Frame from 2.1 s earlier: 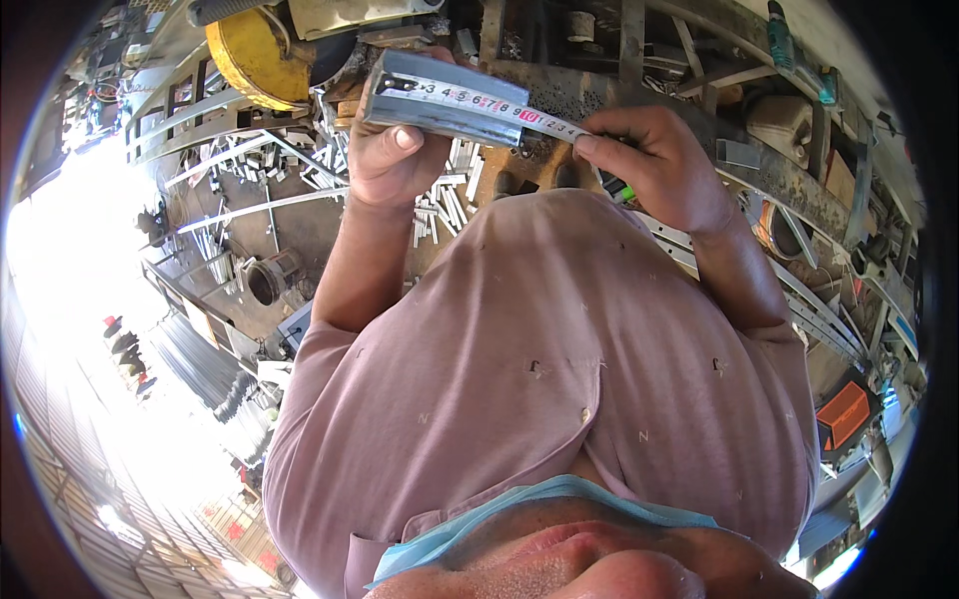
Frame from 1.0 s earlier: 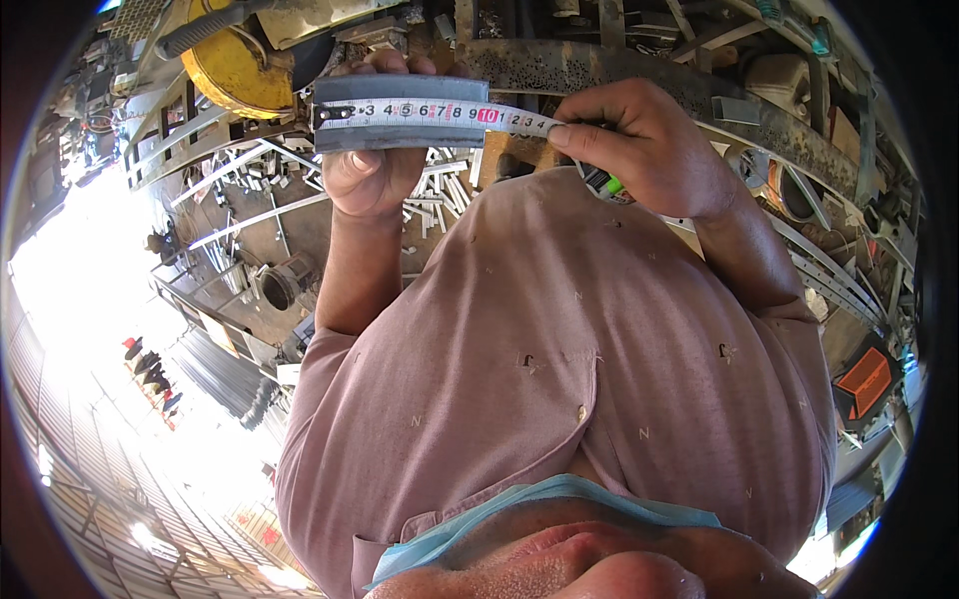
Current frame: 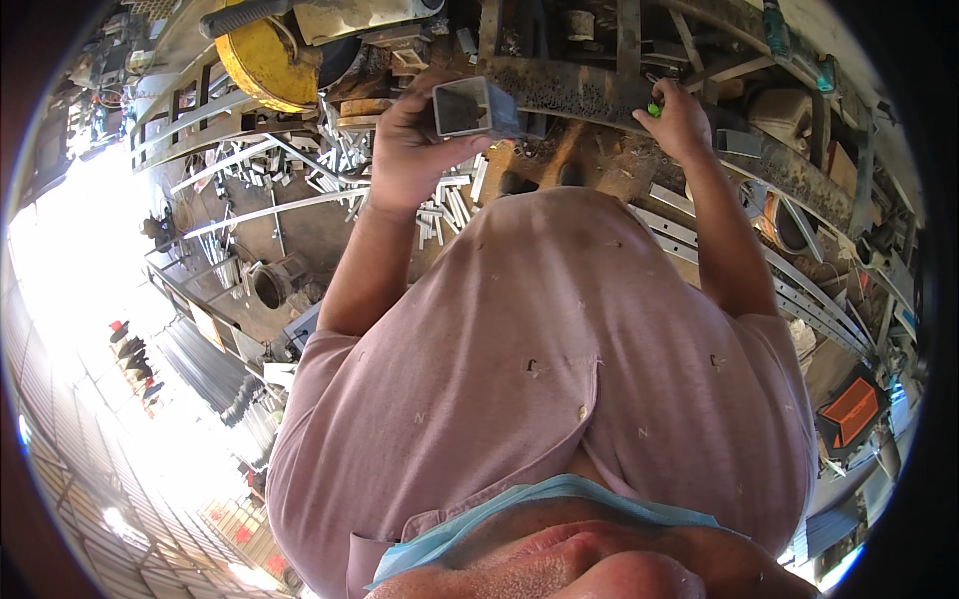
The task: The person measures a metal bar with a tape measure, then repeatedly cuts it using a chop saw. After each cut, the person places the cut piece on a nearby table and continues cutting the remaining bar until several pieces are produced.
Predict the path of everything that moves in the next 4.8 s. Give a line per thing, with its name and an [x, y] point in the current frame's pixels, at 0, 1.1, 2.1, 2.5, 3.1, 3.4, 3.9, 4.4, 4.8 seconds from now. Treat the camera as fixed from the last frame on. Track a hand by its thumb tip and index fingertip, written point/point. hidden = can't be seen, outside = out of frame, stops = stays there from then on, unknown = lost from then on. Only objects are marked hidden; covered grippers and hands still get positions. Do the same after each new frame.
short square steel tube: [477, 109] [519, 123] [549, 128] [547, 117] [545, 106] [558, 95] [559, 88] stops
left hand: [485, 143]/[465, 86] [516, 152]/[542, 140] [511, 94]/[481, 56] [496, 86]/[485, 71] [503, 122]/[494, 78] [494, 162]/[481, 138] [417, 188]/[407, 171] [412, 177]/[405, 174] [414, 178]/[415, 174]
right hand: [637, 111]/[657, 92] [576, 157]/[536, 92] [593, 132]/[540, 114] [581, 125]/[556, 95] [576, 135]/[584, 88] [578, 110]/[580, 82] [581, 116]/[589, 96] [614, 186]/[628, 188] [619, 226]/[635, 229]

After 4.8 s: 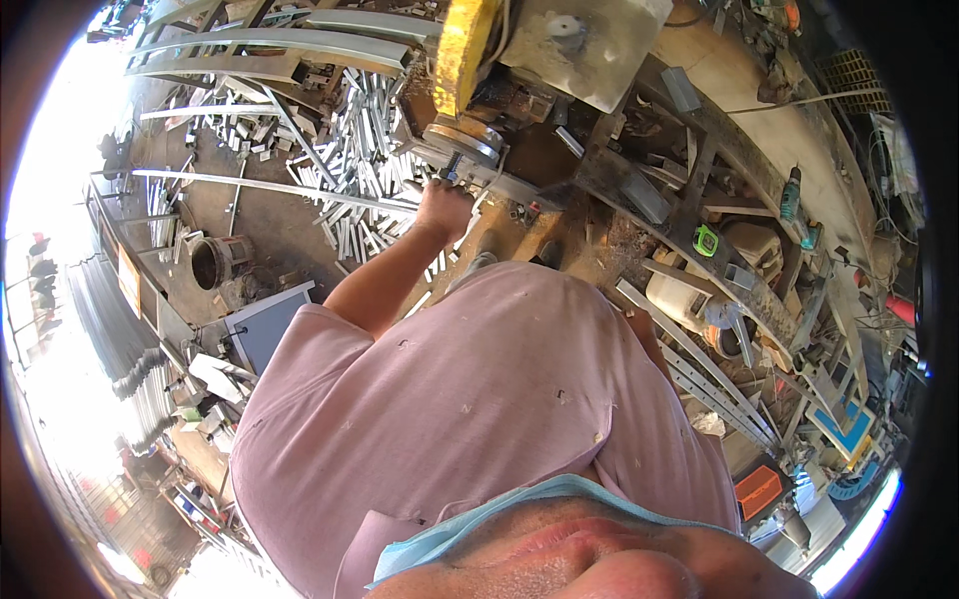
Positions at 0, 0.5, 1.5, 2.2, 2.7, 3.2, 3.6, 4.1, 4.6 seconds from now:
short square steel tube: hidden hidden hidden [528, 62] [547, 67] [674, 122] [730, 127] [724, 126] [708, 145]
metal vise handwheel: [447, 190] [456, 192] [452, 193] [442, 195] [433, 202] [425, 202] [408, 200] [431, 200] hidden
left hand: [458, 215]/[458, 210] [470, 217]/[469, 213] [471, 215]/[468, 213] [469, 219]/[457, 217] [419, 178]/[422, 172] [406, 177]/[409, 169] [390, 174]/[387, 171] [443, 201]/[421, 179] [636, 202]/[615, 156]
right hand: [614, 313]/[624, 318] [603, 303]/[615, 305] [591, 203]/[591, 208] [549, 73]/[548, 69] [566, 83]/[561, 75] [691, 150]/[685, 133] [734, 148]/[731, 139] [709, 132]/[731, 128] [712, 160]/[688, 147]

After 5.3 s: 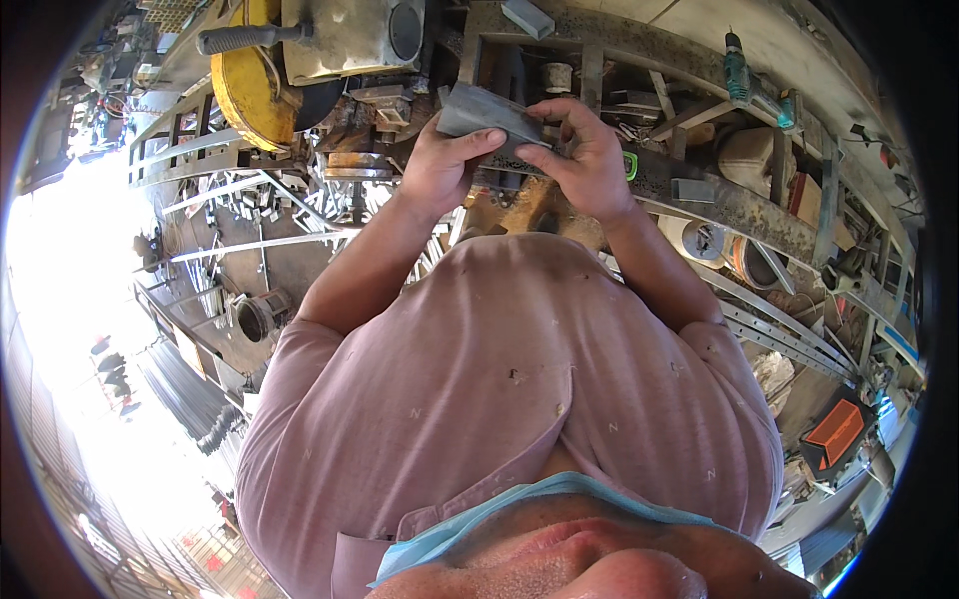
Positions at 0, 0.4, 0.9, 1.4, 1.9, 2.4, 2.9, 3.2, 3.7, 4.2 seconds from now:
short square steel tube: [520, 148] [520, 148] [520, 148] [520, 148] [520, 148] [524, 152] [426, 101] [385, 79] [378, 85] [378, 87]
short square steel tube: [491, 118] [499, 130] [611, 36] [585, 23] stops
left hand: [490, 135]/[489, 105] [462, 139]/[460, 91] [389, 203]/[393, 208] [356, 220]/[344, 214] [335, 187]/[330, 184] [291, 103]/[298, 89] [292, 100]/[299, 89] [298, 98]/[301, 82] stops
right hand: [523, 151]/[536, 111] [539, 162]/[550, 116] [623, 45]/[643, 40] [598, 54]/[622, 50] [568, 165]/[572, 179] [579, 170]/[579, 179] [482, 107]/[484, 118] [425, 74]/[429, 84] [403, 69]/[411, 67] [389, 107]/[415, 80]

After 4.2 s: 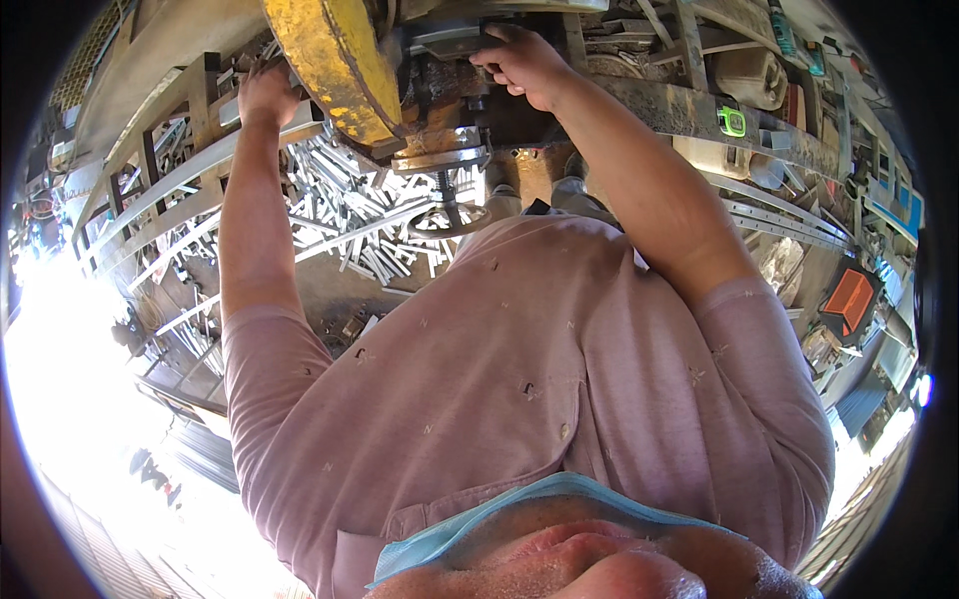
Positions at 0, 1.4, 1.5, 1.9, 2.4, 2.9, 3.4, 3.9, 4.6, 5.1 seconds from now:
short square steel tube: [450, 39] [448, 33] [448, 33] [444, 30] [439, 33] [435, 39] [435, 32] [444, 33] [447, 30] [516, 18]
left hand: [298, 86]/[290, 60] [313, 142]/[294, 133] [354, 180]/[342, 176] [465, 213]/[449, 202] [480, 221]/[463, 210] [476, 220]/[462, 212] [484, 221]/[469, 203] [484, 221]/[467, 189] [491, 211]/[486, 210] [491, 209]/[488, 207]
right hand: [473, 64]/[482, 30] [489, 64]/[488, 32] [487, 64]/[487, 32] [484, 64]/[480, 31] [479, 71]/[469, 35] [476, 75]/[462, 38] [482, 77]/[471, 34] [492, 70]/[481, 27] [482, 34]/[479, 23] [551, 12]/[559, 14]

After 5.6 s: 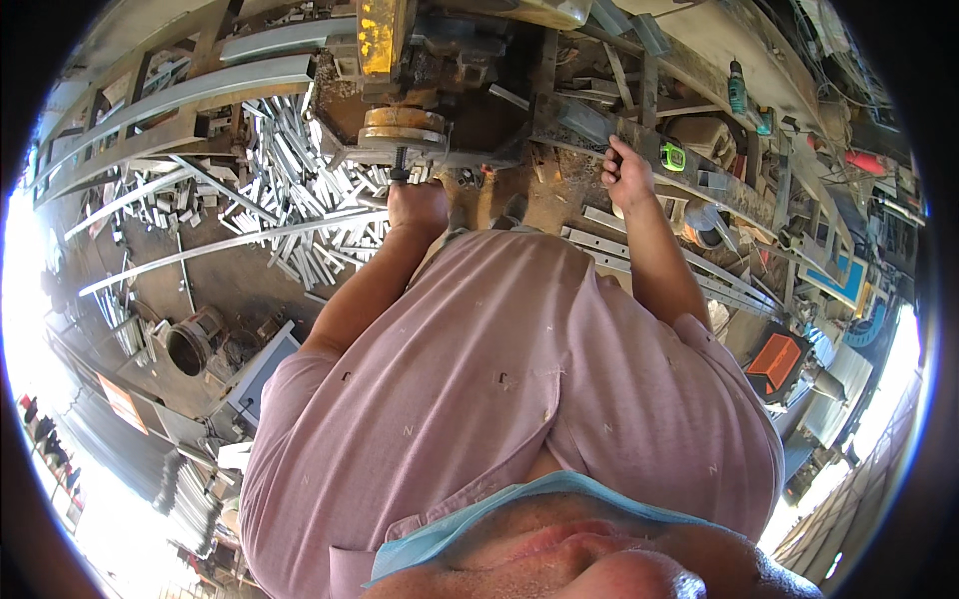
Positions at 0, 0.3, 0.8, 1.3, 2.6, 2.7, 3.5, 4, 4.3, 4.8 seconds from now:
left hand: [434, 207]/[431, 208] [433, 205]/[429, 205] [431, 206]/[426, 205] [420, 201]/[414, 202] [414, 214]/[411, 209] [414, 216]/[412, 209] [424, 209]/[421, 204] [429, 208]/[426, 198] [430, 208]/[427, 197] [416, 210]/[410, 203]
right hand: [613, 140]/[614, 148] [617, 197]/[615, 212] [615, 234]/[615, 242] [648, 168]/[680, 155] [622, 170]/[677, 142] stops

